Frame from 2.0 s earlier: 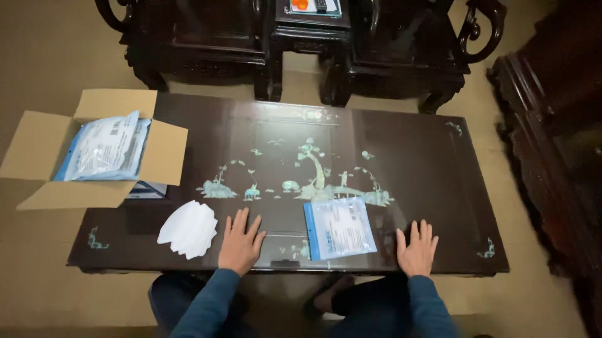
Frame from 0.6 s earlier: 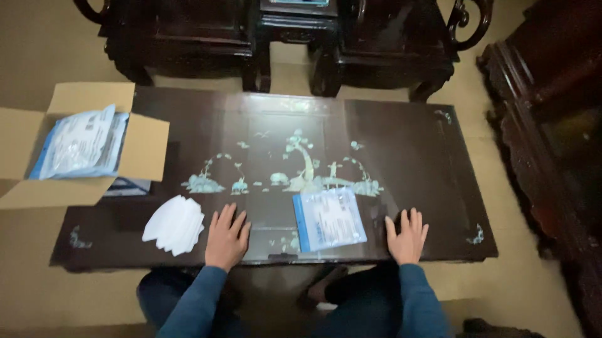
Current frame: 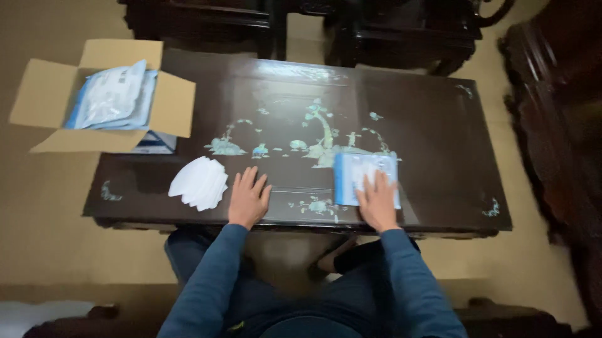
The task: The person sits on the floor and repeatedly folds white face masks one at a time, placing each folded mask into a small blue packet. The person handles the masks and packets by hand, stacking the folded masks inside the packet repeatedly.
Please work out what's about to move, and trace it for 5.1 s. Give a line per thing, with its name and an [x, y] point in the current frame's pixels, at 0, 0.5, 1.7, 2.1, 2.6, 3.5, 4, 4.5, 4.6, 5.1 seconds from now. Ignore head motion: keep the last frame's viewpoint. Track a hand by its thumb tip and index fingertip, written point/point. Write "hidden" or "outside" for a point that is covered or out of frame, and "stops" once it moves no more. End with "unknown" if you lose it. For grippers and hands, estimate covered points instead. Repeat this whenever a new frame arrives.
blue and white mask packet: [366, 180] [387, 179] stops
white face mask: hidden hidden [198, 185] [170, 175] [248, 184] [301, 179] [305, 178] [306, 200] [302, 197] [297, 189]
left hand: [270, 186]/[265, 176] [238, 183]/[234, 171] [191, 186]/[177, 181] [182, 182]/[158, 179] [252, 193]/[240, 187] [299, 175]/[291, 170] [299, 187]/[295, 186] [296, 192]/[301, 188] [295, 189]/[297, 181] [296, 182]/[295, 187]
right hand: [357, 190]/[364, 176] [335, 198]/[340, 182] [319, 201]/[322, 187] [319, 201]/[322, 187] [314, 196]/[323, 177] [306, 193]/[308, 198] [307, 186]/[307, 188] [333, 176]/[315, 184] [311, 191]/[313, 189] [349, 175]/[355, 174]

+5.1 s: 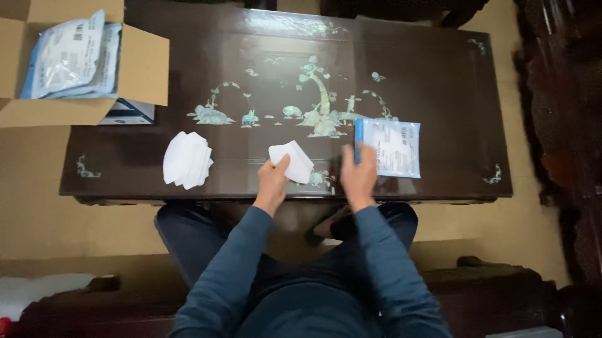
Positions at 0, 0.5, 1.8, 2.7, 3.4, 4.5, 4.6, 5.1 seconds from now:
blue and white mask packet: [388, 147] [385, 147] [331, 164] [318, 161] [354, 149] [394, 148] stops
left hand: [290, 154]/[289, 159] [299, 159]/[298, 158] [328, 158]/[330, 160] [313, 168]/[311, 151] [279, 158]/[269, 144] [182, 153]/[167, 139] [176, 156]/[151, 148] [178, 160]/[157, 147]
right hand: [348, 146]/[354, 144] [365, 154]/[367, 158] [318, 180]/[318, 179] [318, 167]/[319, 155] [347, 159]/[354, 144] [319, 168]/[327, 149] stops

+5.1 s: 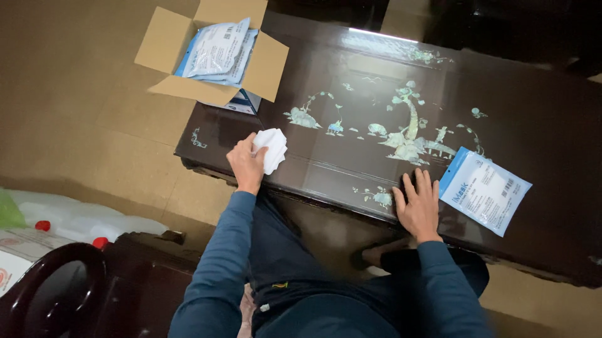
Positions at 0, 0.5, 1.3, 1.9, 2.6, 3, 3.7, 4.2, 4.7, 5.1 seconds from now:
blue and white mask packet: [484, 191] [484, 191] [484, 191] [484, 191] [484, 191] [484, 191] [484, 191] [476, 191] [450, 183] [422, 183]
white face mask: [267, 150] [278, 138] [370, 162] [368, 165] [371, 164] [371, 181] [359, 177] [363, 179] [388, 190] [389, 194]
left hand: [266, 150]/[254, 135] [277, 143]/[273, 140] [360, 174]/[351, 175] [358, 175]/[357, 178] [360, 177]/[358, 173] [365, 185]/[364, 172] [365, 172]/[361, 170] [369, 174]/[365, 173] [394, 184]/[390, 184] [395, 187]/[389, 187]
right hand: [394, 189]/[404, 176] [397, 184]/[407, 171] [371, 174]/[374, 173] [370, 179]/[380, 188] [377, 177]/[378, 172] [394, 170]/[379, 169] [438, 169]/[446, 166] [443, 188]/[453, 191] [427, 194]/[430, 198] [411, 193]/[414, 195]

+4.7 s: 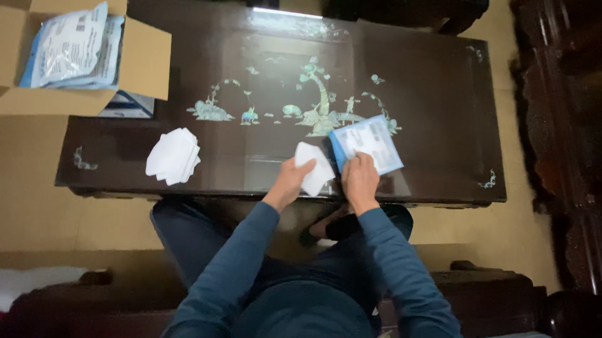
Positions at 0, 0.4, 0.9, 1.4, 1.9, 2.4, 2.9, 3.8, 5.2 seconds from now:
blue and white mask packet: [366, 148] [342, 154] [332, 158] [323, 166] [317, 165] [310, 156] [330, 150] [389, 146] [389, 146]
white face mask: hidden hidden hidden hidden hidden hidden hidden [173, 158] [289, 152]
left hand: [318, 161]/[316, 162] [320, 163]/[316, 164] [324, 145]/[322, 156] [319, 162]/[313, 161] [308, 163]/[305, 165] [303, 158]/[294, 156] [284, 162]/[279, 145] [170, 160]/[145, 151] [284, 155]/[274, 145]
right hand: [349, 163]/[353, 166] [335, 166]/[338, 167] [320, 173]/[323, 176] [339, 161]/[350, 152] [328, 172]/[334, 162] [326, 160]/[354, 143] [323, 161]/[328, 145] [315, 166]/[320, 151] [295, 164]/[297, 151]

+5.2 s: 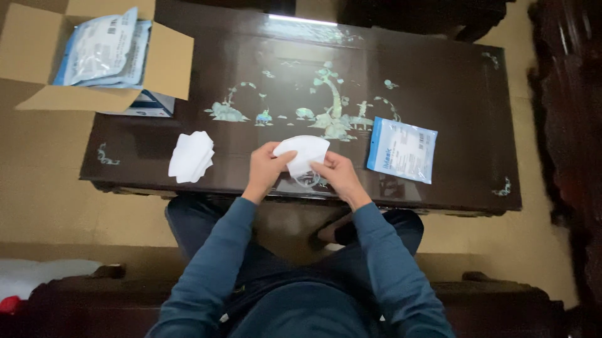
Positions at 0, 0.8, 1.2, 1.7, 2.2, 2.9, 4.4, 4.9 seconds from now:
blue and white mask packet: [403, 150] [403, 150] [403, 150] [405, 149] [408, 149] [356, 155] [326, 163] [316, 160]
white face mask: [302, 153] [310, 170] [301, 163] [301, 165] [301, 166] [327, 173] hidden hidden
left hand: [297, 155]/[288, 146] [305, 169]/[304, 162] [302, 151]/[299, 153] [311, 158]/[304, 161] [311, 159]/[304, 161] [335, 167]/[328, 169] [318, 166]/[311, 163] [314, 170]/[301, 153]
right hand: [307, 164]/[310, 152] [330, 157]/[321, 157] [312, 164]/[316, 159] [376, 156]/[399, 146] [383, 159]/[390, 157] [344, 170]/[348, 169] [340, 169]/[346, 164] [317, 179]/[324, 162]

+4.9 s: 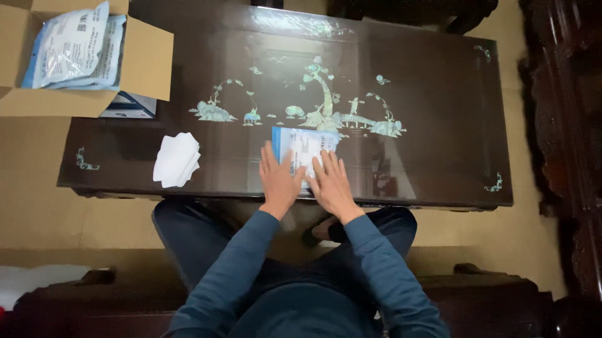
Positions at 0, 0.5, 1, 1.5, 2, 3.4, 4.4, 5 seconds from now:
blue and white mask packet: [306, 159] [320, 149] [313, 155] [350, 146] [402, 152] stops
white face mask: hidden hidden hidden hidden hidden [276, 163] [301, 144] [294, 168]
left hand: [304, 169]/[290, 152] [313, 155]/[290, 122] [304, 159]/[302, 137] [279, 161]/[270, 143] [277, 162]/[270, 145] [271, 164]/[266, 156] [298, 158]/[294, 153] [265, 139]/[281, 146]
right hand: [307, 178]/[314, 160] [319, 164]/[325, 157] [307, 182]/[316, 155] [350, 163]/[349, 143] [394, 160]/[399, 142] [298, 169]/[297, 148] [303, 154]/[304, 154] [303, 161]/[309, 155]

